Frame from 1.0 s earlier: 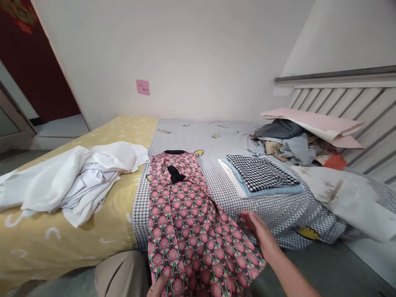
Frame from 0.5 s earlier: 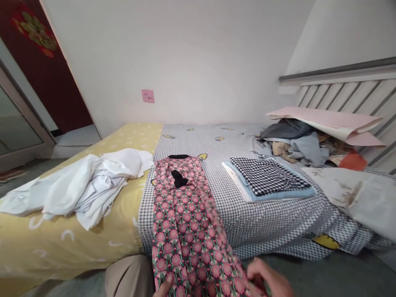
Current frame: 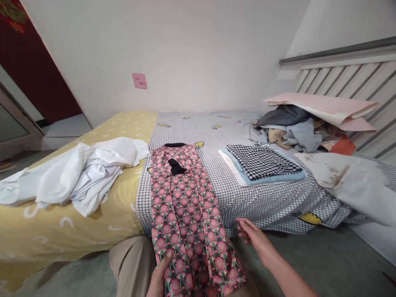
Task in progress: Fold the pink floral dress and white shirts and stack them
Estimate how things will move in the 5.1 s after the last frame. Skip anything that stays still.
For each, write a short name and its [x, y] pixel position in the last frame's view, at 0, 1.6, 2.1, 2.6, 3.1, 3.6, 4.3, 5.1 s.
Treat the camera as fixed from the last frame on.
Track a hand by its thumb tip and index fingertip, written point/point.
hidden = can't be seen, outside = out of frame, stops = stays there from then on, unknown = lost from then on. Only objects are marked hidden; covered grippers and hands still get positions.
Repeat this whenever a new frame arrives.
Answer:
pink floral dress: [186, 219] [192, 224] [190, 222] [191, 222] [190, 225] [189, 225] [189, 220] [186, 187]
right hand: [237, 218]/[235, 220] [235, 253]/[225, 257] [244, 252]/[239, 242] [232, 256]/[219, 255] [230, 256]/[217, 252] [235, 277]/[222, 271] [225, 256]/[212, 257] [208, 185]/[205, 191]

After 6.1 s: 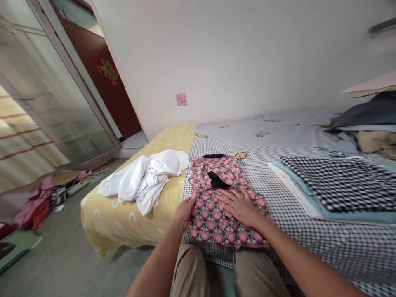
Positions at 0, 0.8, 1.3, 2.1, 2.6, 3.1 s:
right hand: [222, 206]/[214, 197] [222, 206]/[216, 196] [222, 206]/[216, 196] [288, 238]/[282, 231] [277, 234]/[262, 229] [274, 225]/[264, 219]

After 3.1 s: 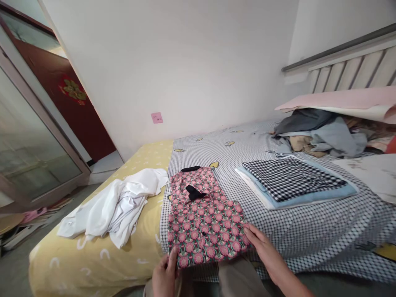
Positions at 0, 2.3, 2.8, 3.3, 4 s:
pink floral dress: [201, 217] [208, 237] [199, 195] [201, 198] [200, 202]
right hand: [242, 225]/[236, 222] [261, 269]/[255, 250] [221, 179]/[221, 178] [216, 173]/[216, 172] [202, 187]/[201, 180]

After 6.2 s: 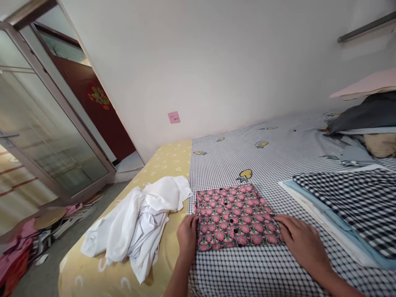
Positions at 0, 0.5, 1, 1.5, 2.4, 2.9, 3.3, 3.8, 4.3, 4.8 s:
pink floral dress: [234, 218] [234, 216] [234, 218] [234, 217] [229, 216] [228, 213] [226, 211] stops
left hand: [196, 217]/[199, 219] [190, 222]/[188, 213] [194, 219]/[198, 218] [196, 222]/[200, 229] [213, 218]/[210, 204] [212, 218]/[209, 204] [210, 217]/[208, 204] [207, 214]/[206, 201] stops
right hand: [282, 224]/[274, 219] [282, 224]/[274, 219] [281, 224]/[274, 219] [281, 224]/[274, 219] [278, 212]/[271, 208] [264, 206]/[260, 206] [261, 207]/[257, 206] [257, 202]/[257, 207] [264, 204]/[254, 202] [265, 204]/[257, 203]

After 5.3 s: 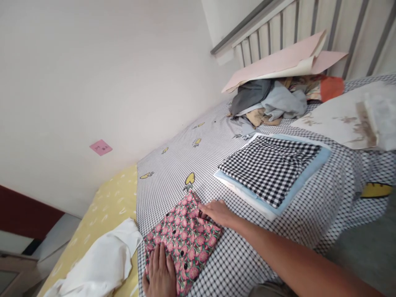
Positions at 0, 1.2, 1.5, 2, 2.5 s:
pink floral dress: [183, 238] [186, 239] [183, 246] [192, 244] [189, 245]
left hand: [164, 257]/[161, 244] [166, 261]/[165, 246] [168, 261]/[165, 245] [169, 261]/[165, 246] [150, 281]/[157, 264]
right hand: [198, 208]/[204, 222] [200, 198]/[193, 188] [176, 225]/[170, 212] [207, 220]/[200, 208] [227, 216]/[221, 203]

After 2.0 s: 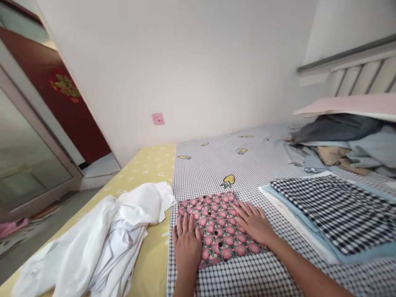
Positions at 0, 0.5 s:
left hand: [194, 228]/[192, 215] [180, 231]/[184, 224]
right hand: [236, 218]/[231, 204] [263, 225]/[256, 212]

